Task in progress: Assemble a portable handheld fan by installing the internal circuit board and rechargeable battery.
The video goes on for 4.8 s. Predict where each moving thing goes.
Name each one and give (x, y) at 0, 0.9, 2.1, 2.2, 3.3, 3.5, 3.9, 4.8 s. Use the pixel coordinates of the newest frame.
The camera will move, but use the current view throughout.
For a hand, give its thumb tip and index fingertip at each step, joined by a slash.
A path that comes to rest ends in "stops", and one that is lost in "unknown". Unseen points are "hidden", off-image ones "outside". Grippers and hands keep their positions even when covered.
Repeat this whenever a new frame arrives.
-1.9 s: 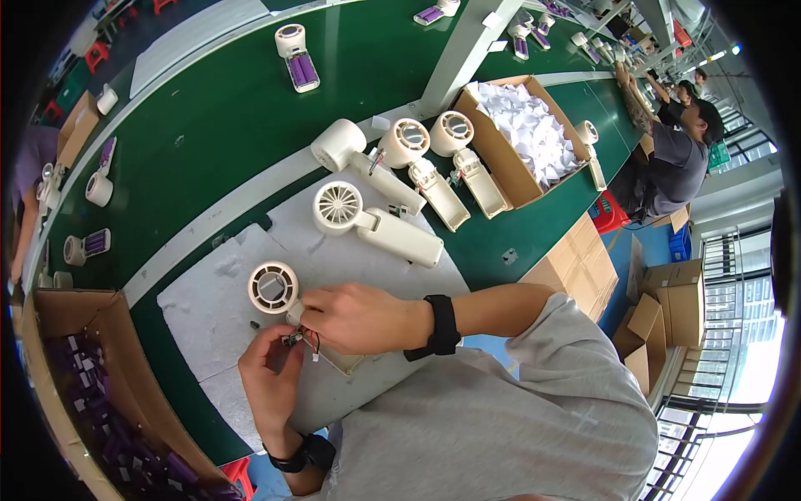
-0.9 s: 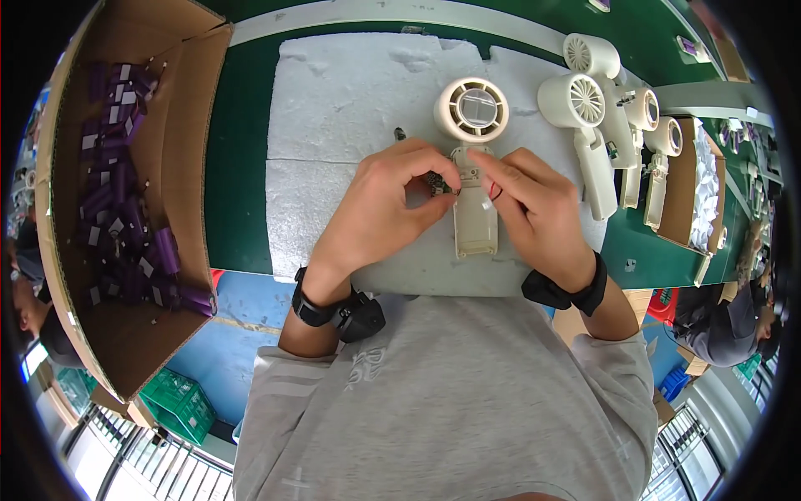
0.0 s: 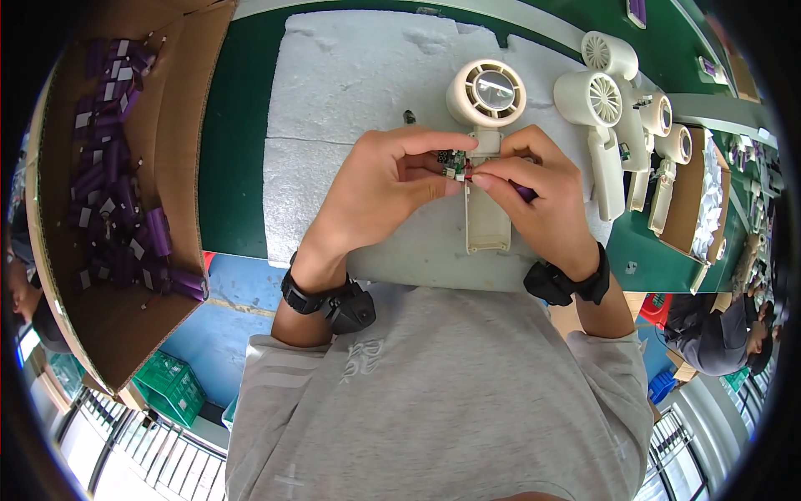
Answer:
cream handheld fan body: (487, 140) (484, 137) (482, 141) (482, 141) (484, 142) (484, 141) (486, 143) (467, 150)
purple battery pack: (526, 190) (525, 184) (536, 186) (536, 186) (528, 188) (535, 179) (534, 199) (499, 179)
small green circuit board: (453, 162) (478, 152) (484, 162) (483, 163) (487, 158) (489, 159) (494, 161) (463, 162)
left hand: (455, 186)/(473, 147) (447, 172)/(470, 129) (464, 183)/(481, 147) (463, 184)/(480, 148) (470, 172)/(489, 141) (469, 167)/(495, 145) (462, 173)/(494, 152) (436, 177)/(463, 150)
right hand: (479, 179)/(480, 168) (482, 164)/(491, 130) (494, 173)/(498, 153) (494, 173)/(497, 154) (495, 170)/(497, 151) (495, 164)/(502, 139) (519, 202)/(524, 163) (526, 215)/(531, 205)

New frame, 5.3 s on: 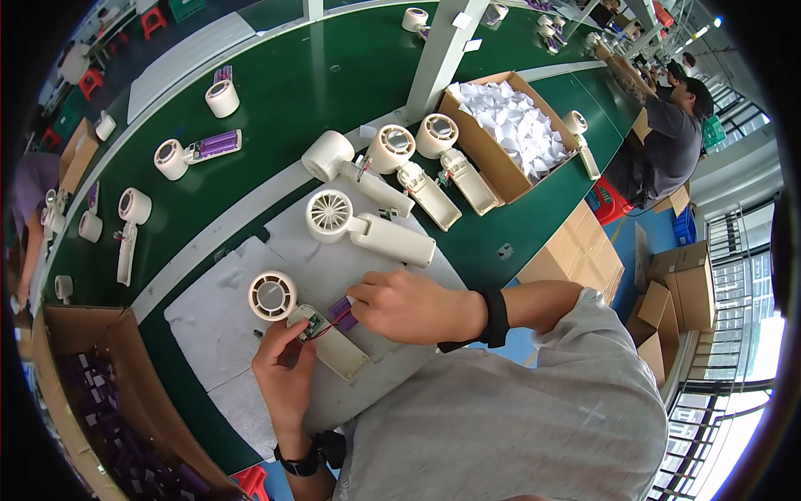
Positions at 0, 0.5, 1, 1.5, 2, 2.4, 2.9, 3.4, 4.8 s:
cream handheld fan body: (303, 321) (295, 323) (290, 326) (289, 329) (284, 330) (286, 328) (285, 327) (258, 156) (258, 156)
purple battery pack: (345, 312) (357, 305) (364, 314) (368, 355) (339, 359) (328, 356) (321, 360) (266, 176) (266, 176)
left hand: (309, 347)/(304, 321) (310, 344)/(303, 321) (321, 341)/(311, 317) (322, 339)/(313, 316) (317, 340)/(313, 314) (323, 345)/(315, 314) (336, 355)/(315, 312) (301, 333)/(270, 305) (109, 347)/(101, 346)
right hand: (380, 320)/(374, 309) (426, 214)/(421, 199) (378, 324)/(341, 304) (404, 375)/(342, 341) (376, 372)/(336, 348) (375, 365)/(341, 345) (371, 366)/(326, 339) (273, 224)/(245, 193) (339, 360)/(329, 331)

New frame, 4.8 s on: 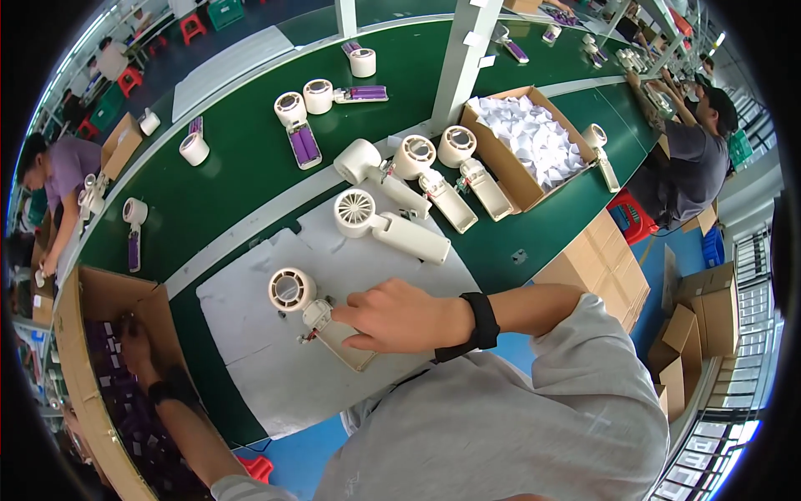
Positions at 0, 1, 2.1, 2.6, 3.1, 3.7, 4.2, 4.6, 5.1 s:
purple battery pack: hidden (339, 315) (352, 306) (365, 327) (367, 311) (364, 313) (351, 325) (344, 325) (361, 306)
small green circuit board: (307, 337) hidden (321, 330) (311, 325) (317, 336) (321, 329) (322, 330) (324, 327) (330, 318)
left hand: (136, 319)/(128, 318) (319, 328)/(310, 309) (330, 349)/(327, 333) (332, 342)/(327, 330) (329, 344)/(319, 322) (328, 346)/(315, 322) (324, 346)/(308, 322) (321, 348)/(313, 333) (324, 340)/(315, 318)
right hand: (353, 344)/(346, 316) (345, 322)/(325, 298) (347, 337)/(341, 320) (345, 347)/(350, 339) (343, 328)/(335, 322) (343, 332)/(337, 327) (330, 334)/(312, 316) (327, 338)/(310, 323) (343, 320)/(329, 309)

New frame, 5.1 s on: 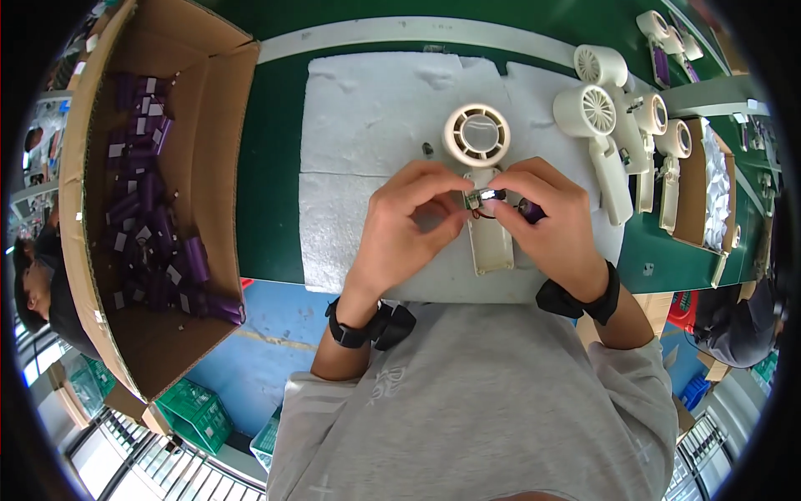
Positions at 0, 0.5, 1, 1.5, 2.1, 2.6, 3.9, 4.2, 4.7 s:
purple battery pack: (531, 210) (531, 219) (529, 207) (534, 211) (525, 218) (526, 219) (538, 242) (537, 263) (502, 258)
left hand: (457, 215)/(469, 185) (461, 216)/(478, 182) (457, 207)/(485, 184) (467, 218)/(491, 194) (459, 219)/(478, 192) (456, 218)/(473, 190) (469, 215)/(487, 188) stops
right hand: (495, 209)/(493, 188) (497, 209)/(495, 193) (499, 212)/(502, 191) (550, 231)/(550, 221) (542, 231)/(543, 228) (546, 236)/(549, 231) (537, 242)/(512, 204) (540, 302)/(508, 232) (506, 288)/(492, 226)

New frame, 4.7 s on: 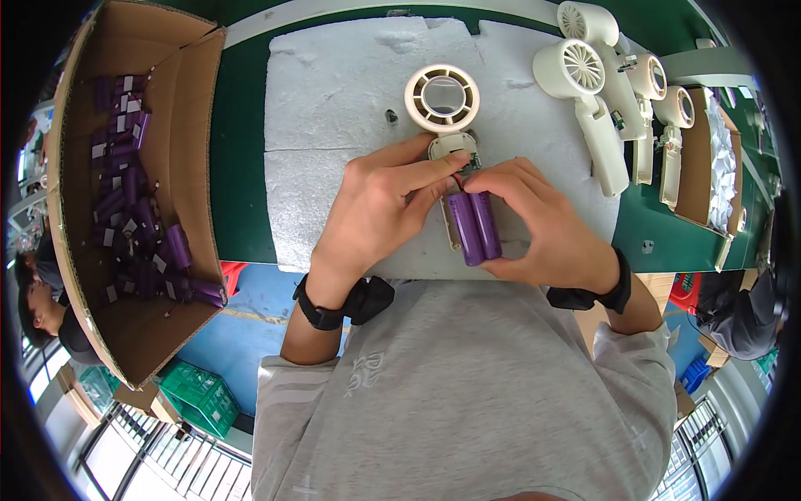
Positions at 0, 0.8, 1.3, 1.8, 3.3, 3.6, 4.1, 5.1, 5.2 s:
cream handheld fan body: (452, 145) (451, 142) (449, 147) outside hidden hidden hidden hidden hidden
purple battery pack: (474, 227) (465, 206) (460, 213) outside hidden hidden hidden hidden hidden
cream handheld fan body: (587, 105) (587, 105) (587, 105) (587, 105) (587, 105) (587, 105) (473, 111) (470, 121) (468, 119)
purple battery pack: hidden hidden hidden hidden (502, 161) (543, 129) (507, 143) (537, 143) (534, 155)
small green circuit board: hidden hidden hidden hidden hidden (462, 145) (453, 149) (436, 153) (437, 154)
left hand: (445, 183)/(464, 154) (445, 204)/(461, 156) (451, 211)/(465, 156) (303, 140)/(274, 101) (430, 113)/(424, 85) (475, 158)/(465, 123) (436, 166)/(450, 142) (453, 170)/(454, 144) (456, 170)/(455, 144)
right hand: (487, 260)/(465, 192) (482, 245)/(466, 200) (476, 247)/(455, 182) (544, 72)/(540, 9) (502, 144)/(519, 71) (502, 150)/(511, 89) (476, 152)/(477, 101) (502, 149)/(498, 120) (496, 157)/(487, 138)

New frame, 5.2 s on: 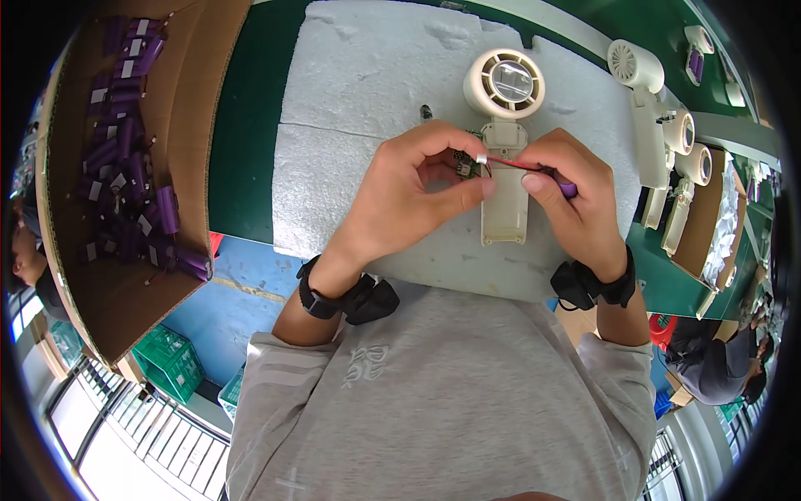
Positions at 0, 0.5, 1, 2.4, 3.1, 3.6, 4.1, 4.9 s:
purple battery pack: (563, 185) (557, 196) (555, 200) (548, 185) (564, 189) (559, 189) (564, 173) (543, 176)
small green circuit board: (467, 163) (473, 163) (478, 157) (508, 155) (512, 160) (508, 156) (513, 150) (500, 155)
left hand: (483, 183)/(487, 156) (481, 182)/(491, 148) (473, 188)/(481, 140) (475, 173)/(489, 155) (484, 176)/(507, 136) (480, 163)/(502, 132) (481, 165)/(523, 143) (478, 172)/(509, 146)
right hand: (524, 178)/(521, 158) (506, 186)/(502, 169) (504, 184)/(505, 174) (505, 177)/(506, 134) (524, 169)/(523, 148) (524, 163)/(515, 141) (528, 163)/(528, 129) (561, 194)/(565, 183)

